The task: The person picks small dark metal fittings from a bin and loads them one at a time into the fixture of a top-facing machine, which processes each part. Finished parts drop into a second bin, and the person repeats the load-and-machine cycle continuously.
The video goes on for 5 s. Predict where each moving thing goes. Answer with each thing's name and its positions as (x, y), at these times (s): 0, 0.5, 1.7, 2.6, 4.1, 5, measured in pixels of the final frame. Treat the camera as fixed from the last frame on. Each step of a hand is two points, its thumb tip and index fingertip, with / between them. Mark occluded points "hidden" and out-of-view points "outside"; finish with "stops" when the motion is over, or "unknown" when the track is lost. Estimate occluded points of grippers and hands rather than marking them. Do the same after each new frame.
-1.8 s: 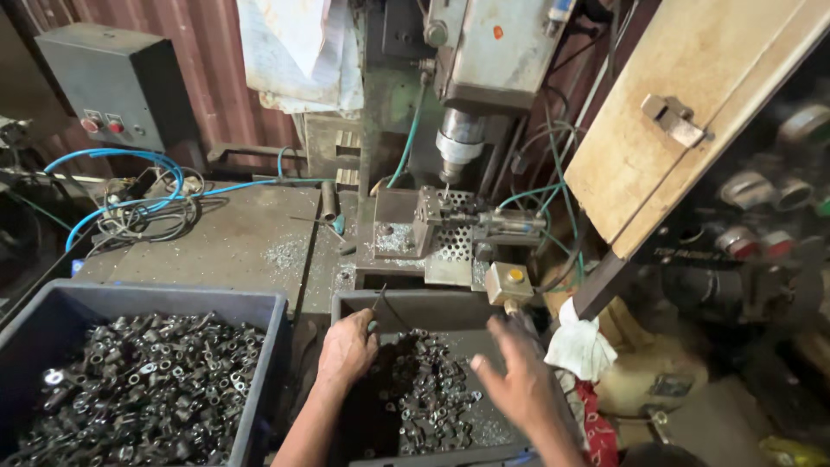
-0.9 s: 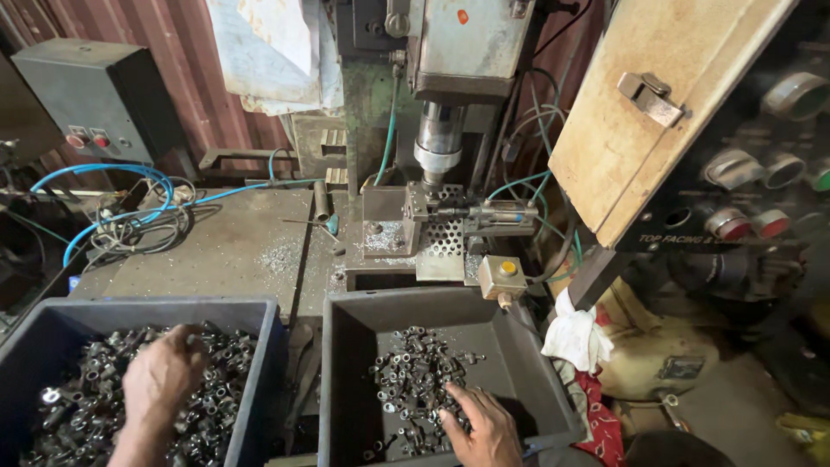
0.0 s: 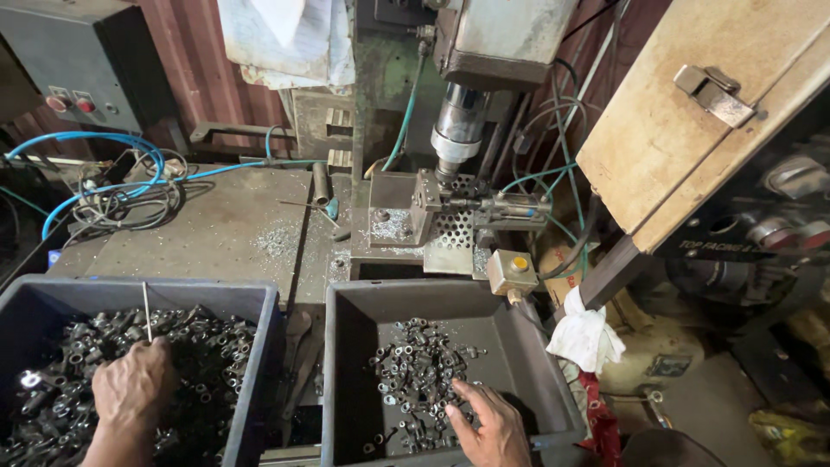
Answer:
thin screwdriver with blue-green handle: (148, 323) (146, 323) (431, 381) (425, 379) (434, 222) hidden
left hand: (159, 350)/(158, 358) (166, 350)/(160, 363) (450, 383)/(444, 380) (445, 383)/(446, 394) (433, 229)/(430, 218) (429, 222)/(426, 229)
right hand: (451, 407)/(458, 381) (452, 408)/(458, 382) (457, 416)/(472, 367) (452, 411)/(458, 389) (465, 397)/(467, 377) (461, 402)/(464, 396)

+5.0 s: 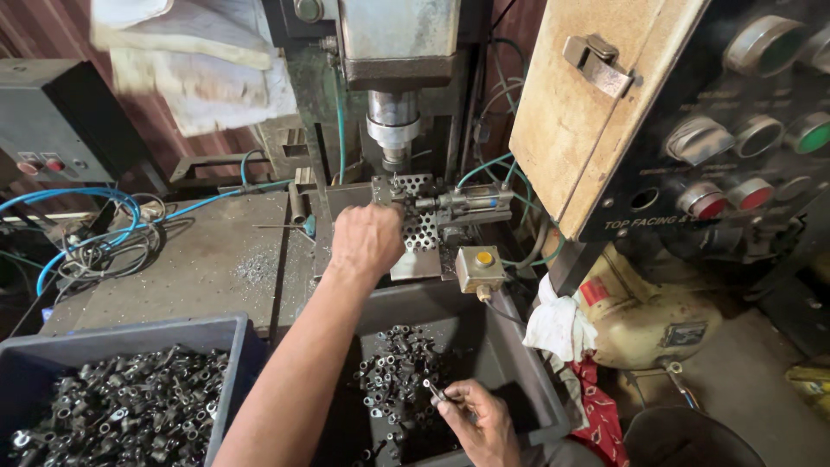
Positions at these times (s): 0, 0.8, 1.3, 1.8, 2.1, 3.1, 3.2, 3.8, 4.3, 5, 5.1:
thin screwdriver with blue-green handle: hidden (345, 326) (346, 320) (347, 318) (348, 316) (344, 314) (344, 314) (338, 318) (263, 338) (169, 363) (170, 362)
small dark metal fitting: (436, 393) (437, 379) (410, 241) (406, 214) (403, 213) (393, 206) stops
left hand: (386, 228)/(385, 234) (345, 336)/(342, 320) (345, 334)/(343, 314) (345, 337)/(344, 314) (344, 335)/(344, 316) (343, 333)/(339, 316) (341, 334)/(339, 315) (336, 333)/(335, 313) (201, 367)/(202, 346) (183, 379)/(185, 405) (182, 389)/(187, 397)
right hand: (443, 404)/(446, 398) (453, 382)/(449, 375) (427, 232)/(427, 230) (422, 208)/(428, 209) (408, 222)/(415, 207) (471, 278)/(486, 250) (480, 309)/(495, 277) (441, 396)/(452, 362) stops

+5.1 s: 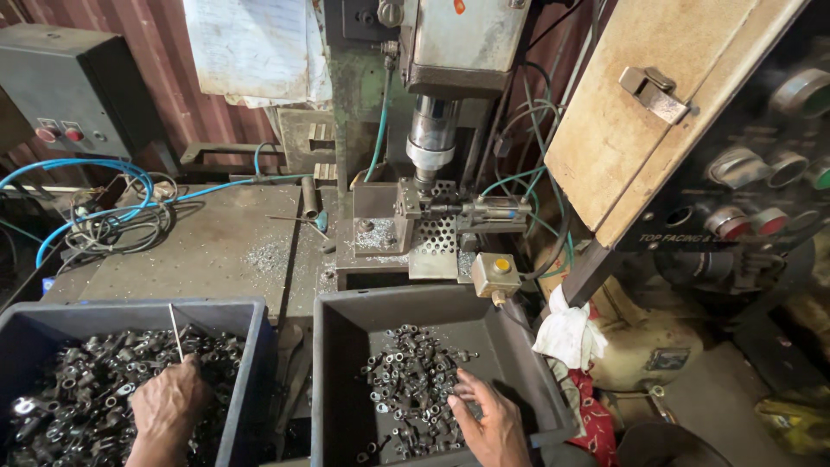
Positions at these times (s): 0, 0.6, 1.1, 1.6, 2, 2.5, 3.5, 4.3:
thin screwdriver with blue-green handle: (178, 342) (179, 339) (165, 345) (165, 350) (409, 389) (461, 388) hidden hidden
small dark metal fitting: hidden hidden hidden hidden (441, 383) (472, 382) (459, 377) (453, 380)
left hand: (188, 370)/(191, 380) (193, 371)/(195, 376) (186, 368)/(188, 376) (201, 353)/(189, 357) (430, 389)/(421, 372) (455, 393)/(467, 367) (398, 221)/(395, 233) (402, 225)/(399, 222)
right hand: (455, 401)/(462, 370) (454, 401)/(462, 372) (454, 401)/(461, 373) (451, 401)/(458, 372) (464, 397)/(458, 374) (478, 382)/(472, 373) (466, 391)/(465, 375) (467, 386)/(462, 378)

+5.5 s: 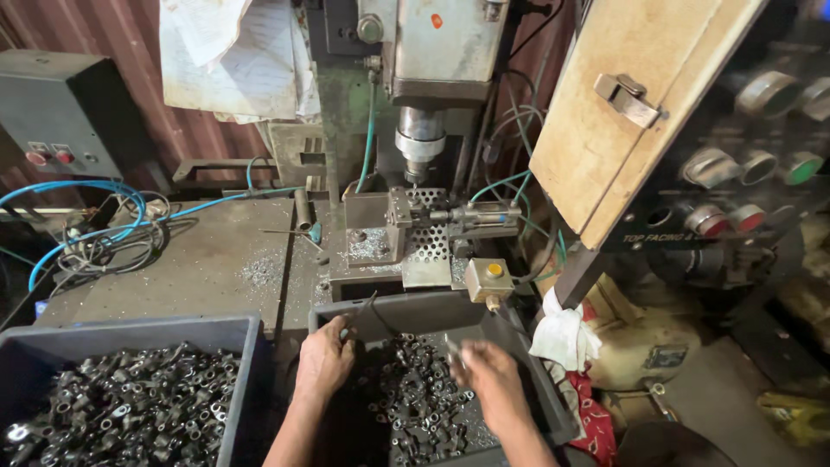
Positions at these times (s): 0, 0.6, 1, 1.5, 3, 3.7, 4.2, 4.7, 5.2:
small dark metal fitting: (454, 353) (428, 237) stops
right hand: (466, 351)/(459, 349) (437, 237)/(439, 234) (437, 226)/(437, 226) (444, 226)/(440, 225) (437, 230)/(440, 227) stops

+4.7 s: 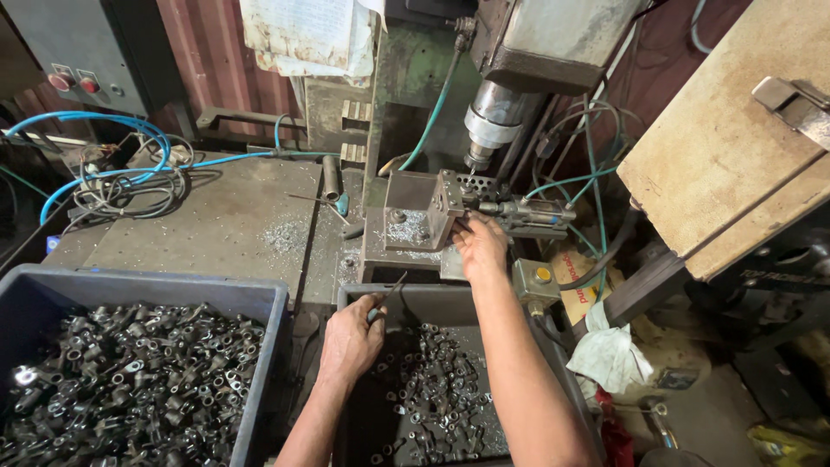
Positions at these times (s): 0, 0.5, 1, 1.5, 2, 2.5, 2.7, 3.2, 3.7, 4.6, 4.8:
thin screwdriver with blue-green handle: (384, 301) (384, 300) (383, 300) (382, 300) (382, 299) (379, 301) (380, 299) (318, 313) (251, 316) (140, 322) (130, 312)
left hand: (381, 315)/(379, 296) (379, 315)/(379, 294) (379, 316)/(377, 296) (380, 314)/(378, 298) (381, 311)/(377, 296) (378, 312)/(376, 294) (378, 311)/(376, 293) (334, 309)/(334, 296) (162, 366)/(156, 370) (154, 361)/(143, 366) (166, 356)/(158, 345)
right hand: (470, 217)/(474, 213) (473, 220)/(476, 219) (473, 218)/(476, 217) (475, 213)/(478, 213) (502, 261)/(506, 245) (523, 282)/(538, 266) (523, 295)/(545, 275) (448, 417)/(457, 388) (452, 423)/(459, 398) (443, 421)/(450, 395) (440, 422)/(447, 395)

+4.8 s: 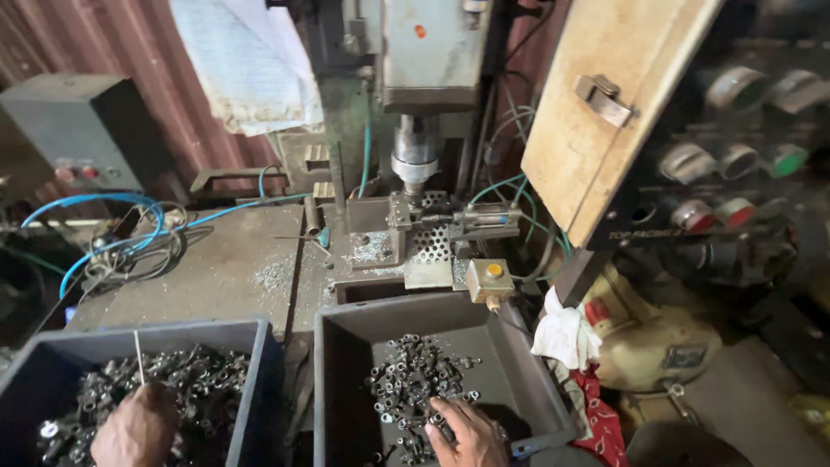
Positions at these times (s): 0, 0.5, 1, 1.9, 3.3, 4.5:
thin screwdriver with blue-green handle: (140, 365) (400, 371) (419, 374) (362, 303) hidden (367, 330)
small dark metal fitting: hidden (429, 412) (439, 416) (513, 370) (493, 378) (445, 273)
left hand: (175, 401)/(169, 392) (416, 407)/(411, 402) (427, 415)/(427, 411) (376, 302)/(372, 296) (390, 228)/(387, 235) (364, 342)/(365, 326)
right hand: (431, 426)/(436, 400) (437, 435)/(442, 396) (453, 419)/(440, 412) (524, 377)/(521, 369) (501, 393)/(501, 379) (454, 274)/(452, 266)

